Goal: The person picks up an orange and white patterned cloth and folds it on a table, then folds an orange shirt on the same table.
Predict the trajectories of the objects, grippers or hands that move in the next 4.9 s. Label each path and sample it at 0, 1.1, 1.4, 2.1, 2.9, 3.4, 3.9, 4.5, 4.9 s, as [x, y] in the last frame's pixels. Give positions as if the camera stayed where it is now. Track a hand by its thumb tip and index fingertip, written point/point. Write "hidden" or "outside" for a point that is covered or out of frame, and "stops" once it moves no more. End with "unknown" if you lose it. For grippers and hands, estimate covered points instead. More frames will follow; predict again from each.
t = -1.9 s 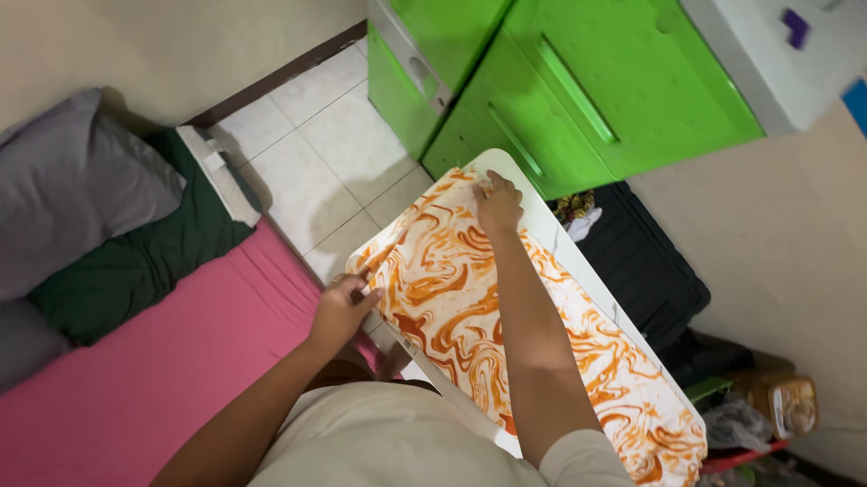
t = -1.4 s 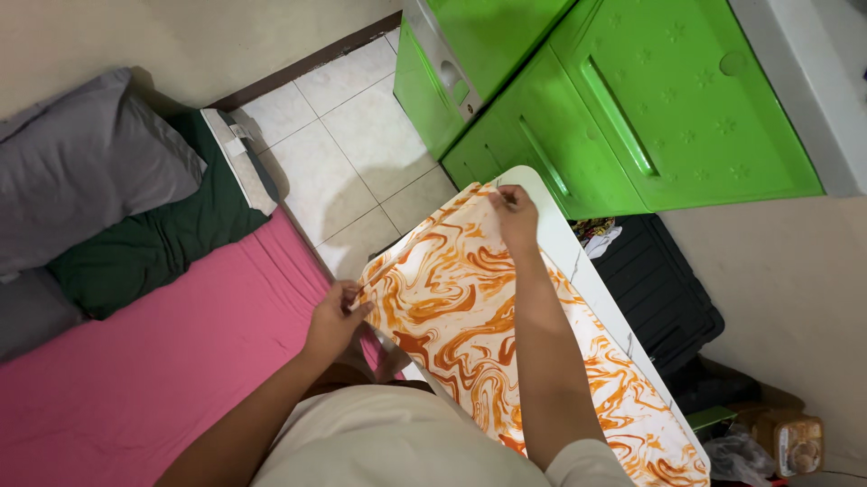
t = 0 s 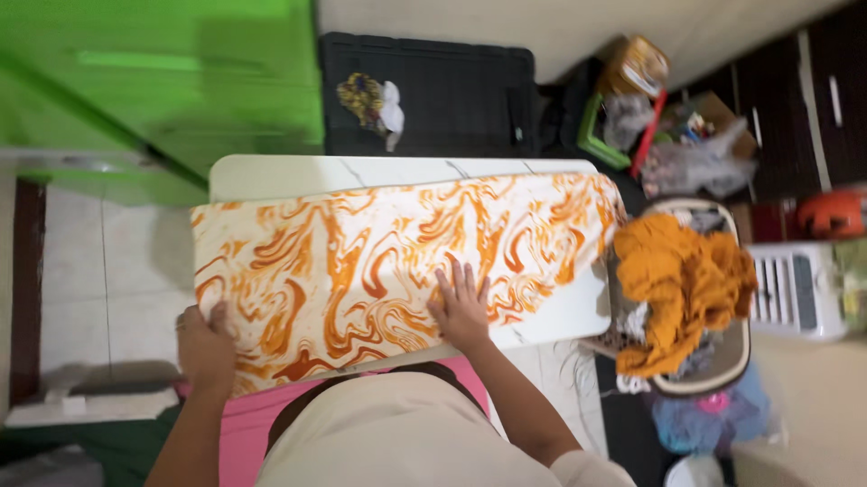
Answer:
orange and white patterned cloth: [386, 271] [415, 271] [416, 258] [435, 273] [426, 257] [424, 266] [433, 261] [427, 262] [425, 259]
left hand: [223, 305]/[206, 317] [459, 327]/[468, 291] [480, 300]/[486, 262] [484, 291]/[476, 244] [294, 276]/[263, 249] [416, 279]/[408, 246] [284, 247]/[254, 221] [468, 350]/[480, 323] [421, 325]/[425, 311]
right hand: [428, 303]/[440, 269] [619, 265]/[604, 274] [589, 237]/[575, 261] [602, 257]/[611, 254] [538, 271]/[547, 245] [427, 274]/[430, 239] [527, 269]/[532, 248] [499, 332]/[503, 326] [486, 289]/[490, 283]

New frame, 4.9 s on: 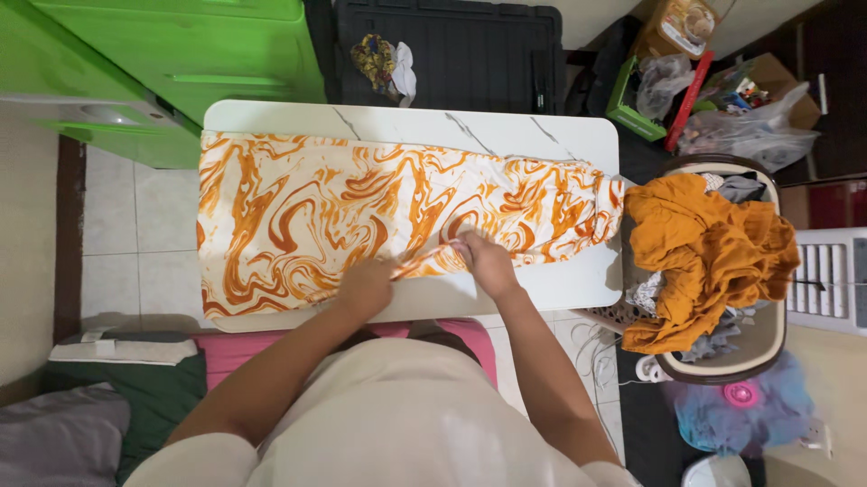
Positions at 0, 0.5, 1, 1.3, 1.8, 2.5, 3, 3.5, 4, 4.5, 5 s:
orange and white patterned cloth: [393, 214] [393, 209] [384, 206] [385, 203] [378, 205] [395, 188] [341, 195] [326, 191] [318, 199] [335, 203] [377, 206]
left hand: [387, 281]/[393, 268] [240, 286]/[234, 276] [206, 290]/[210, 287] [182, 280]/[165, 267] [431, 287]/[442, 266] [475, 280]/[479, 240] [398, 197]/[424, 193] [389, 216]/[376, 187] [280, 238]/[261, 225] [176, 304]/[226, 295] [182, 263]/[203, 259]
right hand: [453, 246]/[460, 241] [435, 240]/[448, 242] [441, 239]/[449, 241] [455, 239]/[458, 231] [612, 227]/[587, 224] [678, 199]/[660, 176] [450, 238]/[484, 191] [441, 238]/[446, 207] [377, 220]/[389, 175] [415, 247]/[426, 202] [469, 246]/[477, 203]

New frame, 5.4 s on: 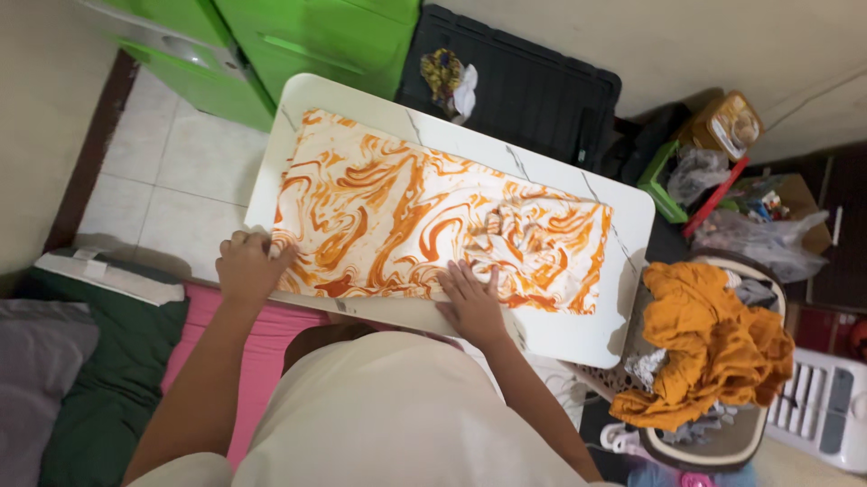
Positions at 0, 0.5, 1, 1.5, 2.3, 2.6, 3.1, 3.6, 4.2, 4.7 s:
orange and white patterned cloth: [433, 221] [437, 217] [439, 218] [455, 213] [464, 207] [460, 209] [451, 212] [425, 206] [420, 216] [380, 202]
left hand: [294, 248]/[268, 247] [266, 241]/[272, 233] [282, 292]/[289, 274] [319, 296]/[323, 256] [320, 218]/[314, 198] [315, 210]/[299, 191] [322, 243]/[298, 232] [274, 217]/[247, 202] [275, 216]/[268, 210] [267, 213]/[260, 208]
right hand: [439, 305]/[441, 272] [463, 295]/[467, 286] [457, 294]/[463, 287] [470, 273]/[481, 275] [486, 261]/[497, 267] [476, 257]/[491, 254] [375, 291]/[391, 245] [440, 255]/[452, 239] [550, 263]/[562, 243] [409, 243]/[427, 213]

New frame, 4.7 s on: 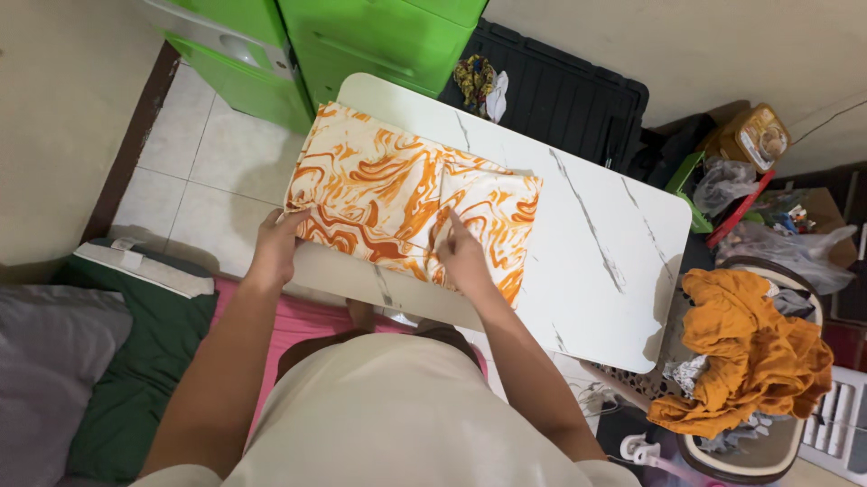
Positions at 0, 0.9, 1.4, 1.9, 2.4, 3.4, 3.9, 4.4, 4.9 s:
orange and white patterned cloth: [413, 203] [400, 206] [449, 190] [483, 210] [473, 203] [462, 246] [456, 239] [450, 223] [445, 224]
left hand: [306, 211]/[299, 206] [310, 223]/[264, 208] [394, 218]/[378, 182] [444, 231]/[433, 218] [406, 239]/[423, 222] [418, 249]/[414, 237] [412, 234]/[398, 226] [408, 212]/[395, 181] [438, 238]/[437, 202]
right hand: [441, 243]/[458, 215] [451, 215]/[453, 209] [504, 226]/[522, 202] [502, 237]/[520, 212] [517, 241]/[518, 225] [508, 265]/[507, 258] [500, 245]/[503, 237] [496, 228]/[512, 210] [453, 228]/[471, 199]

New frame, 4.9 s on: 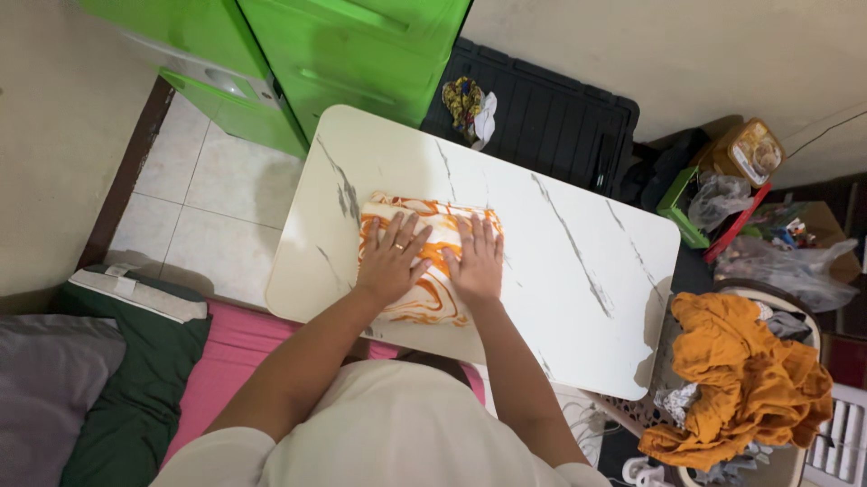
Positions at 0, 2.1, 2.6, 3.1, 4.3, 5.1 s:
orange and white patterned cloth: [431, 260] [376, 156] stops
orange shirt: [742, 379] [732, 318] [556, 269] [551, 281] [551, 312] [539, 310]
left hand: [429, 260]/[428, 225] [489, 241]/[500, 249] [434, 276]/[437, 265] [481, 253]/[475, 240] [539, 273]/[538, 270] [529, 271]/[529, 244]
right hand: [445, 250]/[462, 219] [607, 290]/[615, 276] [565, 284]/[576, 271] [537, 252]/[545, 264] [562, 292]/[572, 271] [548, 280]/[553, 249]

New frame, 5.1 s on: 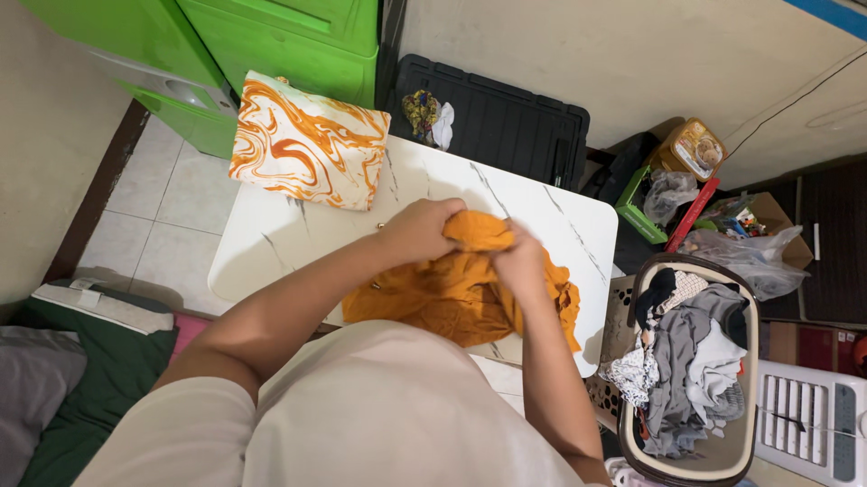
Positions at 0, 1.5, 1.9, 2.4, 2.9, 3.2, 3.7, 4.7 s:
orange shirt: [461, 277] [443, 269] [436, 279] [431, 276] [433, 288] [431, 274] [444, 261] [456, 265]
left hand: [456, 247]/[457, 222] [459, 269]/[455, 241] [447, 265]/[449, 243] [441, 263]/[445, 248] [428, 311]/[436, 278] [435, 246]/[454, 236] [395, 248]/[396, 211] [404, 215]/[414, 193]
right hand: [480, 257]/[483, 228] [490, 231]/[502, 217] [472, 242]/[484, 225] [458, 248]/[469, 234] [477, 263]/[479, 235] [476, 250]/[490, 220] [649, 240]/[641, 233] [528, 240]/[531, 228]

